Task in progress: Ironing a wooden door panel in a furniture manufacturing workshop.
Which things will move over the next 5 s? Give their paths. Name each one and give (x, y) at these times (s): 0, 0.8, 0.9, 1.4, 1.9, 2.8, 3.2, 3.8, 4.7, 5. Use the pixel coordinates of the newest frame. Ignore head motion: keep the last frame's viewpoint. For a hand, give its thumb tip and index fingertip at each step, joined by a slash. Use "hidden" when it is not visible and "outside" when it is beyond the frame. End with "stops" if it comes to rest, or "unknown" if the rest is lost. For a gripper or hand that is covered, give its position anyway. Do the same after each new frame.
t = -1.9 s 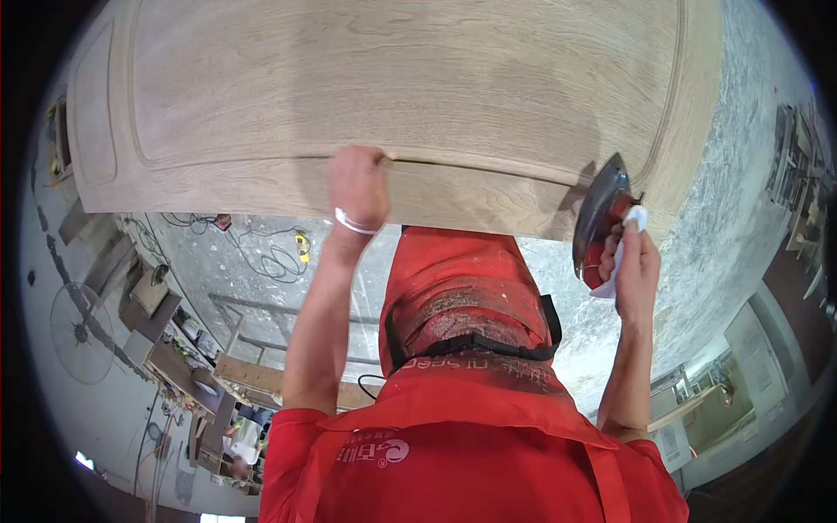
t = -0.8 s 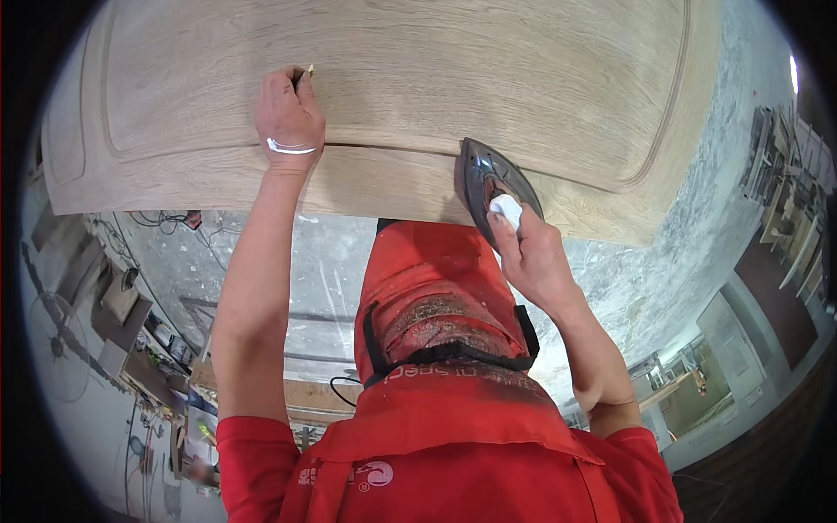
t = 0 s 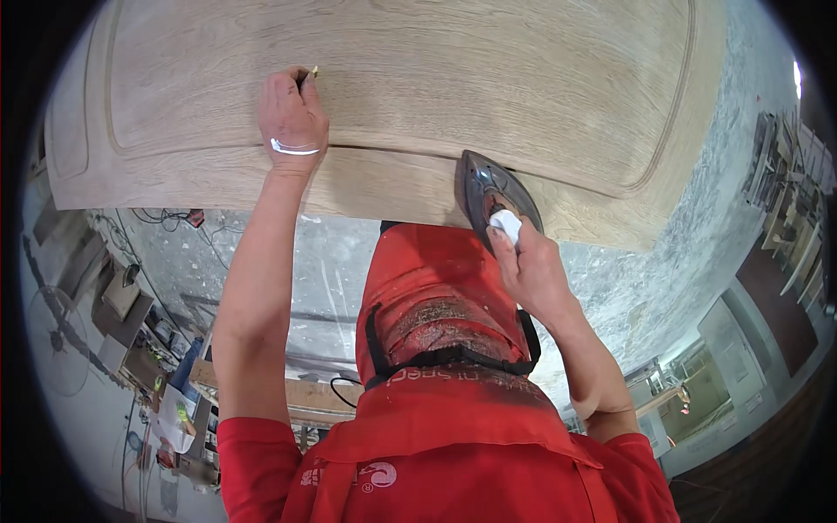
red and dark gray electric iron: (497, 205) (508, 205) (509, 205) (496, 201) (506, 199) (509, 206) (508, 206) (545, 244) (574, 255) (577, 254)
small pale wooden stick: (314, 72) (310, 73) (308, 76) (311, 75) (306, 80) (309, 77) (311, 73) (315, 72) (403, 196) (430, 234)
left hand: (309, 79)/(303, 75) (306, 81)/(300, 75) (303, 82)/(298, 75) (304, 84)/(298, 79) (303, 86)/(297, 81) (304, 85)/(297, 79) (305, 83)/(299, 77) (309, 82)/(303, 75) (475, 215)/(478, 210) (422, 239)/(425, 228)
right hand: (493, 234)/(500, 212) (502, 230)/(505, 204) (509, 227)/(510, 220) (504, 215)/(511, 227) (515, 219)/(516, 221) (505, 233)/(507, 207) (506, 234)/(509, 213) (550, 260)/(550, 254) (578, 270)/(573, 267) (584, 265)/(576, 264)

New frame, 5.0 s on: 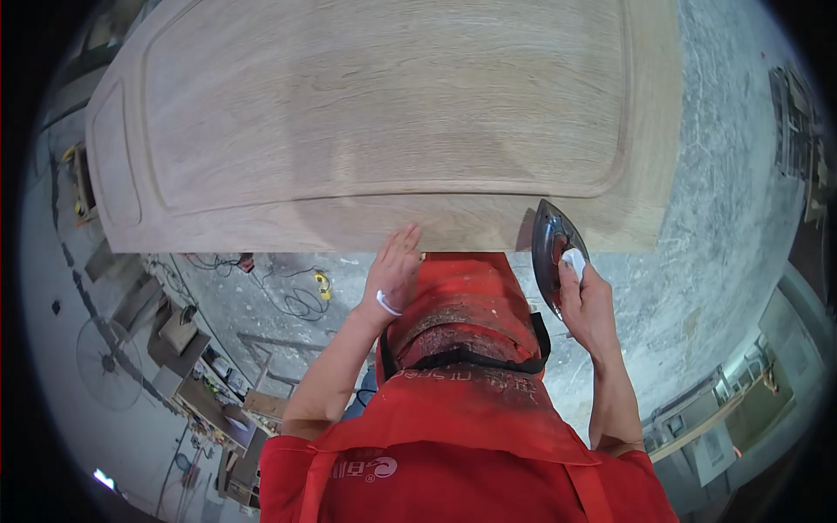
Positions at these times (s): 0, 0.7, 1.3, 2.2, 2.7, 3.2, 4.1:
red and dark gray electric iron: (558, 258) (541, 251) (413, 251) (278, 219) (240, 212) (216, 223) (179, 270)
small pale wooden stick: (422, 256) (345, 288) (291, 305) (271, 331) (231, 307) (225, 304) (186, 299)
left hand: (417, 262)/(417, 252) (346, 287)/(342, 284) (293, 306)/(290, 300) (270, 333)/(271, 327) (229, 311)/(228, 305) (223, 306)/(224, 300) (186, 299)/(185, 295)
right hand: (563, 266)/(562, 268) (544, 254)/(545, 251) (413, 237)/(429, 248) (264, 209)/(291, 214) (226, 200)/(252, 212) (201, 211)/(226, 223) (161, 257)/(180, 262)

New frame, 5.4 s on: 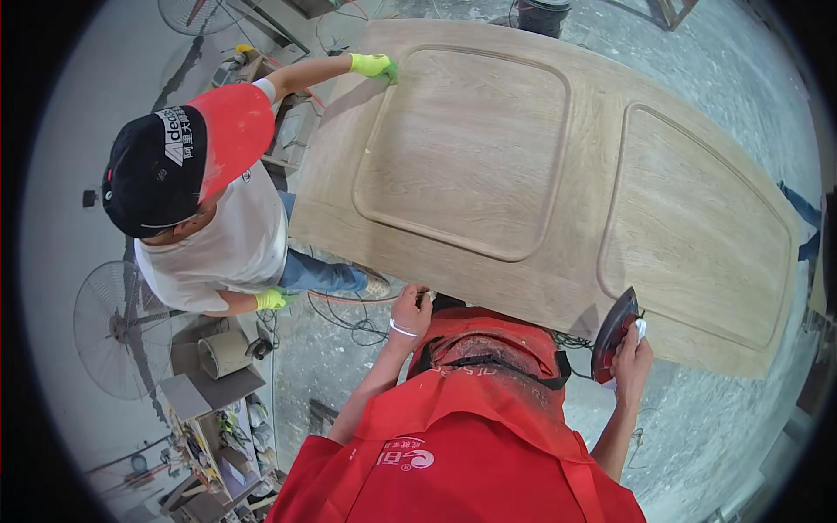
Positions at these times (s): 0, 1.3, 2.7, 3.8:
red and dark gray electric iron: (616, 336) (552, 295) (501, 258) (483, 245)
small pale wooden stick: (429, 294) (363, 259) (348, 236) (332, 143)
left hand: (424, 295)/(423, 287) (361, 260)/(362, 253) (347, 238)/(347, 233) (329, 147)/(326, 138)
right hand: (634, 327)/(619, 342) (568, 287)/(555, 298) (514, 254)/(507, 269) (491, 241)/(486, 258)

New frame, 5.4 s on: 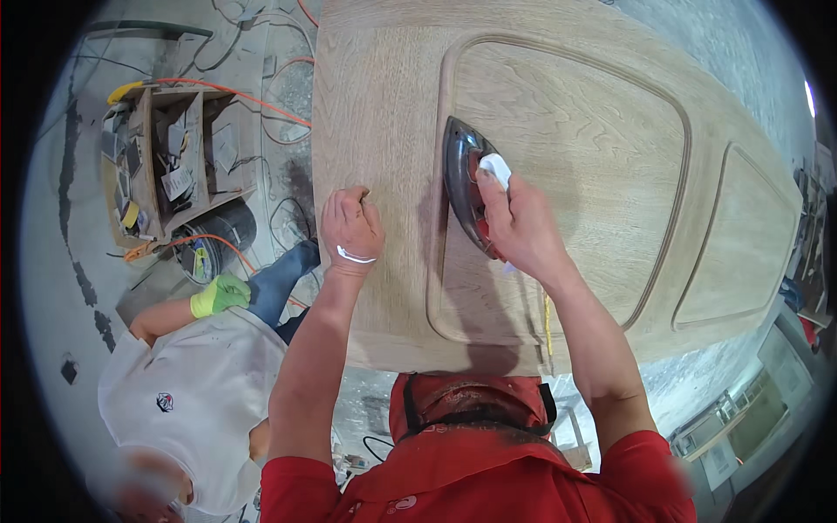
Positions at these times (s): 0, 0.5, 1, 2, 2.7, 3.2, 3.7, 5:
red and dark gray electric iron: (476, 183) (471, 194) (482, 193) (485, 162) (485, 163) (477, 184) (475, 181) (505, 233)
right hand: (482, 176)/(490, 201) (485, 177)/(485, 210) (492, 170)/(497, 205) (482, 175)/(499, 193) (485, 177)/(497, 190) (489, 171)/(493, 199) (489, 164)/(492, 194) (512, 238)/(514, 252)

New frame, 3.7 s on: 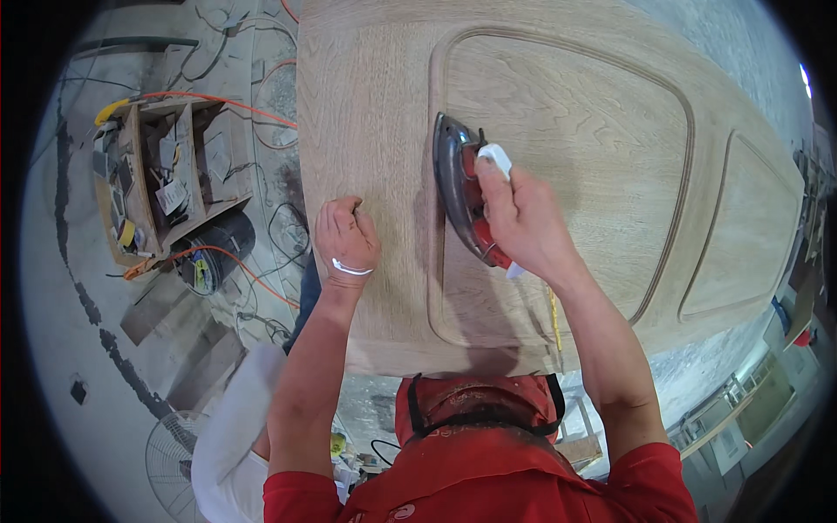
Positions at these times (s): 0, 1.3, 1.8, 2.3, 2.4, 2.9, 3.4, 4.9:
red and dark gray electric iron: (469, 187) (504, 239) (483, 299) (462, 304) (463, 309) (450, 322) (451, 312) (449, 322)
right hand: (484, 169)/(488, 199) (511, 245)/(514, 258) (481, 321)/(488, 309) (462, 327)/(467, 312) (461, 329)/(465, 312) (445, 341)/(452, 327) (437, 334)/(451, 308) (460, 326)/(456, 334)

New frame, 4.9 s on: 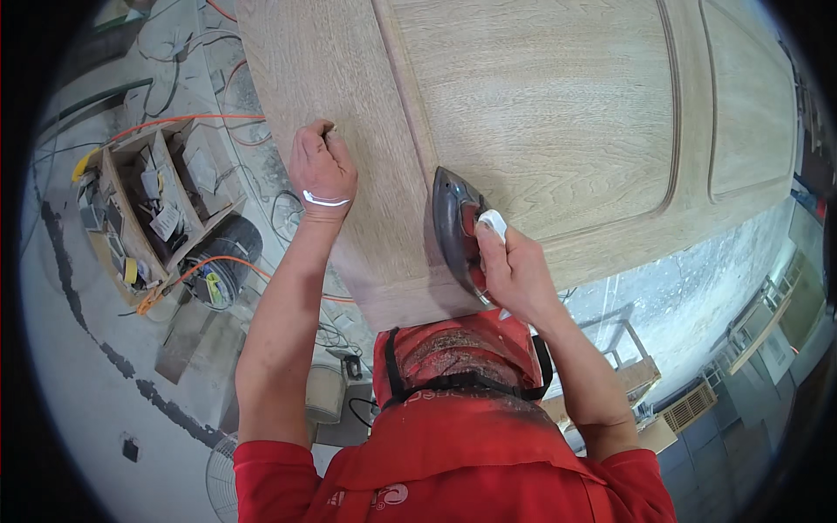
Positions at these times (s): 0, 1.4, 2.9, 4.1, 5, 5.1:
red and dark gray electric iron: (466, 233) (469, 139) (440, 27) outside outside (431, 0)
right hand: (479, 232)/(478, 246) (465, 162)/(482, 166) (433, 9)/(463, 40) outside outside outside/(449, 1)

